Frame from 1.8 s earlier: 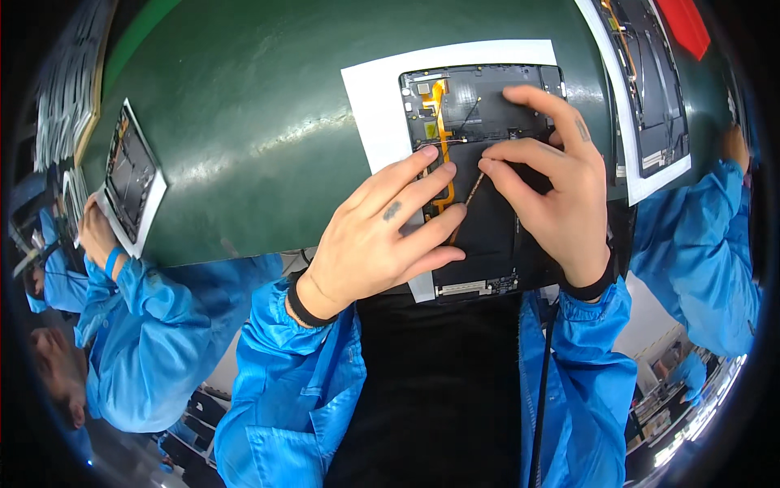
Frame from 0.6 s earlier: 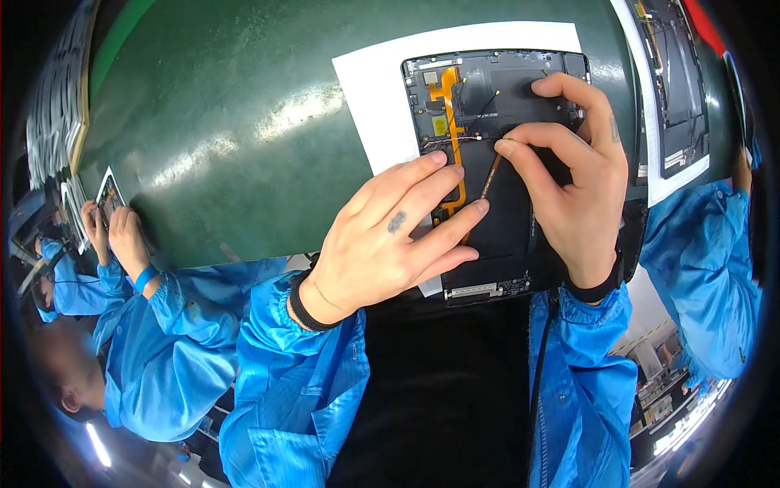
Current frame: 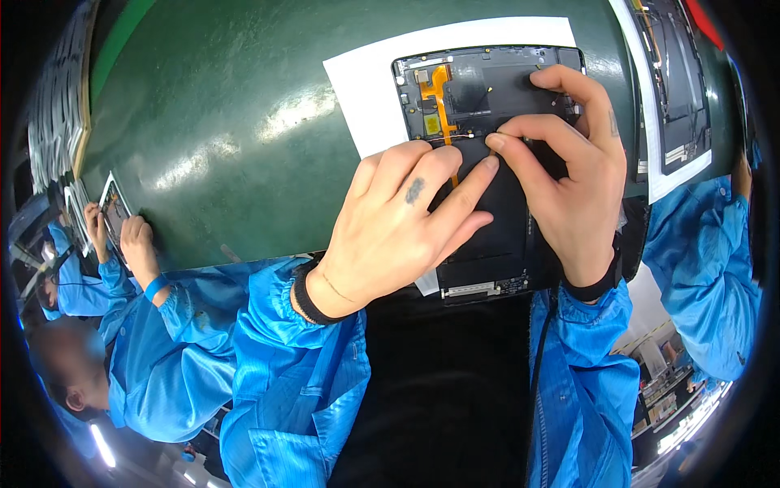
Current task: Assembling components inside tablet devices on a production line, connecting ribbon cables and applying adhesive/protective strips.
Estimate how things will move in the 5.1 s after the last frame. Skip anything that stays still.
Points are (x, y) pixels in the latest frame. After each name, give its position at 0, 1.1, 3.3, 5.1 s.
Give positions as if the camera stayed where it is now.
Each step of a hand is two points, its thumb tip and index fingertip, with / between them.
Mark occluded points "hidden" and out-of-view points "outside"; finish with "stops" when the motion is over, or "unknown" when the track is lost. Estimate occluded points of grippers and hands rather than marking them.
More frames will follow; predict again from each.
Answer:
black tablet chassis: (502, 177) (485, 162) stops
thin orange ribbon cable: (487, 161) (458, 144) stops
black ribbon cable: (529, 229) (500, 271) (510, 266) (530, 353)
left hand: (465, 222)/(490, 170) (483, 295)/(502, 280) (490, 294)/(498, 288) (489, 347)/(493, 335)
right hand: (512, 140)/(520, 129) (505, 297)/(503, 300) (519, 291)/(517, 281) (529, 354)/(524, 342)

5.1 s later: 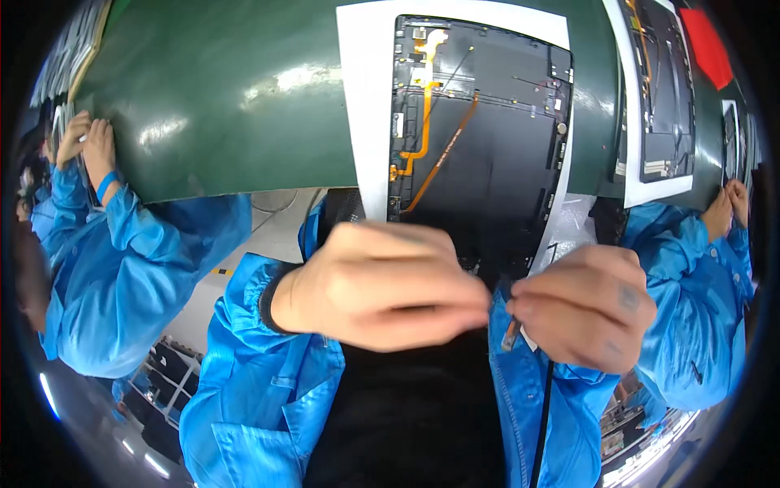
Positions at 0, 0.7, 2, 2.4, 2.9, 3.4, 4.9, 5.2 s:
black tablet chassis: (480, 140) (477, 139) (473, 142) (468, 141) (467, 140) (463, 143) (460, 147) (442, 144)
white foam sheet: (368, 116) (368, 116) (368, 116) (368, 116) (368, 116) (368, 116) (351, 107) (328, 112)
black ribbon cable: (514, 320) (493, 177) (485, 169) (484, 168) (485, 168) (479, 171) (229, 62) (229, 62)
left hand: (470, 316)/(476, 300) (430, 261)/(463, 208) (423, 260)/(477, 237) unknown
right hand: (513, 323)/(511, 304) (529, 111)/(537, 95) (519, 96)/(526, 85) (518, 96)/(524, 84) (518, 98)/(526, 85) (519, 102)/(525, 91) (564, 119)/(580, 71) (646, 218)/(661, 197)

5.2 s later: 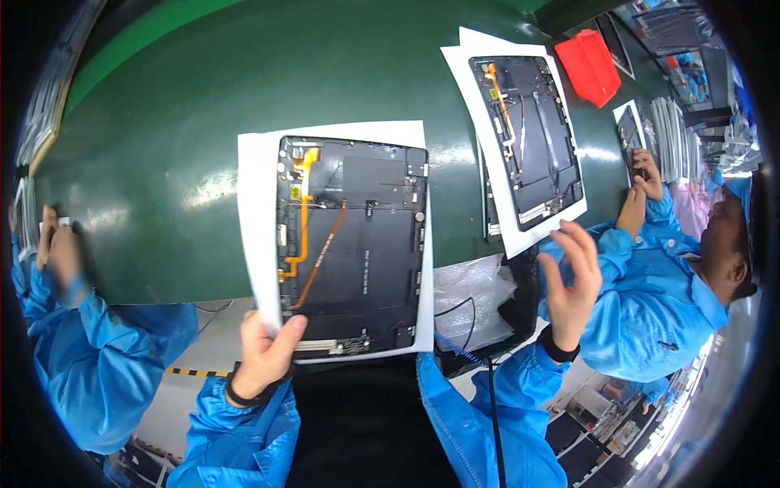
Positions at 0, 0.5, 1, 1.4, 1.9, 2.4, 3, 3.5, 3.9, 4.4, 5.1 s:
black tablet chassis: (351, 246) (181, 169) (176, 177) (176, 177) (176, 177) (176, 177) (176, 177) (176, 177) (176, 177) (176, 177) hidden
white foam sheet: (258, 232) (248, 200) (125, 189) (125, 189) (125, 189) (125, 189) (125, 189) (125, 189) (125, 189) (125, 189) hidden
black tablet chassis: (528, 137) (541, 137) (412, 177) (385, 250) (373, 259) (373, 259) (373, 259) (373, 259) (373, 259) (383, 259) (387, 259)
white foam sheet: (483, 146) (496, 145) (318, 203) (311, 246) (298, 232) stops
thin orange ribbon cable: (523, 132) (523, 132) (523, 132) (523, 132) (374, 260) (370, 297) (371, 292) (357, 296) (376, 306) (374, 271) (378, 268)
left hand: (297, 316)/(295, 320) (129, 238)/(136, 228) (342, 267)/(341, 207) (344, 308)/(321, 246) (353, 331)/(364, 309) (362, 319)/(373, 306) (361, 320)/(375, 307) (348, 316)/(359, 305) (368, 319)/(369, 313) (355, 320)/(358, 285) (357, 331)/(367, 296)
right hand: (545, 258)/(554, 236) (557, 238)/(552, 229) (414, 313)/(403, 312) (409, 260)/(407, 244) (399, 237)/(400, 230) (384, 318)/(375, 309) (396, 298)/(391, 293) (532, 291)/(532, 288) (394, 306)/(385, 292) (406, 240)/(407, 231) (406, 234)/(409, 225)

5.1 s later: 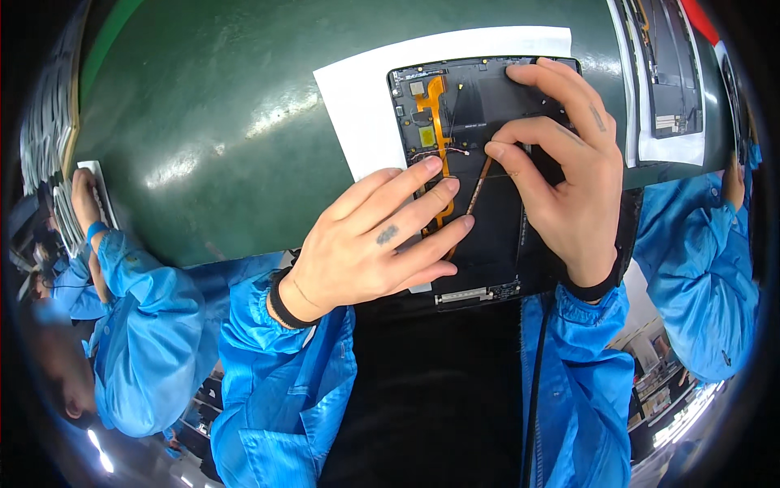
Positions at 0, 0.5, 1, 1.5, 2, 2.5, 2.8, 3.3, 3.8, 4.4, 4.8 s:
black tablet chassis: (490, 183) (489, 184) (484, 185) (481, 190) (474, 164) (474, 164) (474, 164) (474, 164) (474, 164) (474, 164) (449, 162)
thin orange ribbon cable: (477, 195) (476, 190) (476, 166) (461, 190) (425, 159) stops
black ribbon cable: (522, 232) (522, 232) (522, 232) (509, 224) (499, 279) (487, 265) (504, 281) (504, 296) (510, 320) (503, 331) (458, 352)
white backing strip: hidden hidden hidden hidden (499, 277) (487, 260) (507, 271) (508, 291) (572, 250) hidden hidden
left hand: (445, 270)/(459, 227) (453, 259)/(467, 205) (458, 239)/(474, 173) (456, 220)/(477, 152) (480, 310)/(501, 286) (478, 304)/(498, 284) (467, 318)/(494, 297) (466, 336)/(492, 316) (451, 365)/(486, 354) (465, 361)/(499, 351) (374, 199)/(381, 149)
right hand: (510, 147)/(514, 136) (508, 146)/(510, 135) (500, 146)/(505, 136) (525, 144)/(532, 124) (488, 307)/(489, 313) (502, 284)/(503, 276) (511, 275)/(516, 273) (485, 339)/(507, 325) (613, 225)/(614, 226) (515, 347)/(510, 330) (479, 331)/(468, 329)

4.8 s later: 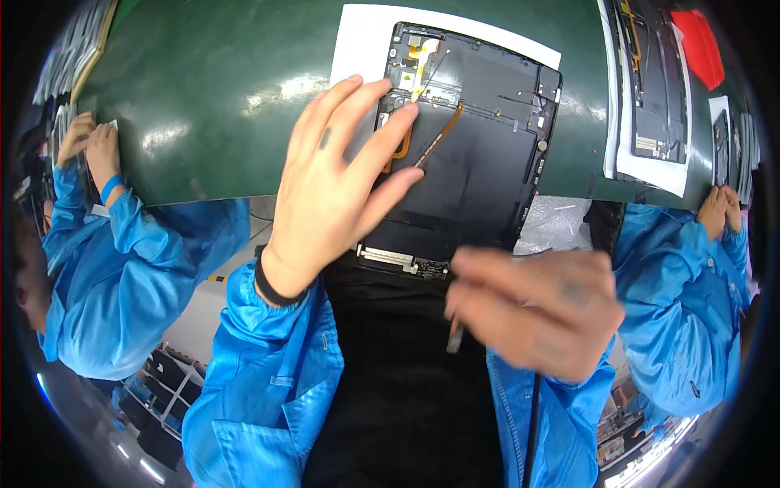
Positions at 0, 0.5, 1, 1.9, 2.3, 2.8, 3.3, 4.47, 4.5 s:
black tablet chassis: (461, 152) (465, 146) (461, 144) (463, 150) (461, 155) (462, 147) (471, 152) (480, 149) (481, 146)
black ribbon cable: (458, 317) (497, 189) (485, 167) (487, 170) (481, 186) (490, 170) (498, 172) (505, 168) (516, 149)
left hand: (389, 171)/(407, 122) (401, 180)/(434, 139) (415, 253)/(459, 254) (422, 283)/(459, 259) (427, 296)/(457, 256) (434, 275)/(462, 234) (443, 282)/(467, 235) (460, 238)/(486, 193) (461, 234)/(487, 190)
right hand: (480, 299)/(473, 286) (532, 138)/(540, 124) (516, 111)/(523, 96) (511, 114)/(520, 98) unknown

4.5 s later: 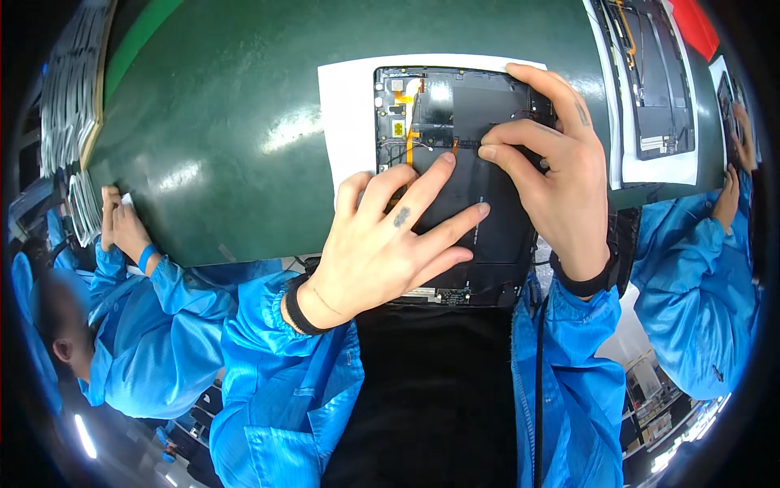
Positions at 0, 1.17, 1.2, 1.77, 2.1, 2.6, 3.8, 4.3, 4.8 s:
black tablet chassis: (461, 185) (450, 221) (451, 220) (383, 215) (237, 75) (85, 258) stops
white foam sheet: (349, 132) (362, 169) (367, 169) (313, 153) (180, 121) (127, 159) (46, 276) stops
black tablet chassis: hidden (672, 75) (672, 75) (672, 75) (657, 71) (660, 57) (682, 76) (490, 114) (523, 205)
white foam sheet: hidden (632, 66) (632, 66) (632, 66) (611, 73) (615, 59) (640, 56) (341, 127) (395, 178)
black ribbon cable: (479, 217) (450, 256) (450, 256) (450, 256) (450, 256) hidden hidden hidden hidden
left hand: (456, 258)/(476, 217) (335, 244)/(349, 236) (342, 244)/(351, 230) (361, 217)/(365, 203) (214, 147)/(222, 136) (224, 196)/(203, 178) (508, 229)/(523, 199) (448, 146)/(459, 129) (408, 273)/(429, 173)
right hand: (501, 147)/(503, 136) (551, 176)/(553, 144) (550, 177)/(553, 146) (604, 172)/(605, 157) (656, 186)/(666, 163) (631, 154)/(646, 133) (687, 186)/(686, 176) (521, 284)/(526, 280) (598, 193)/(606, 168)

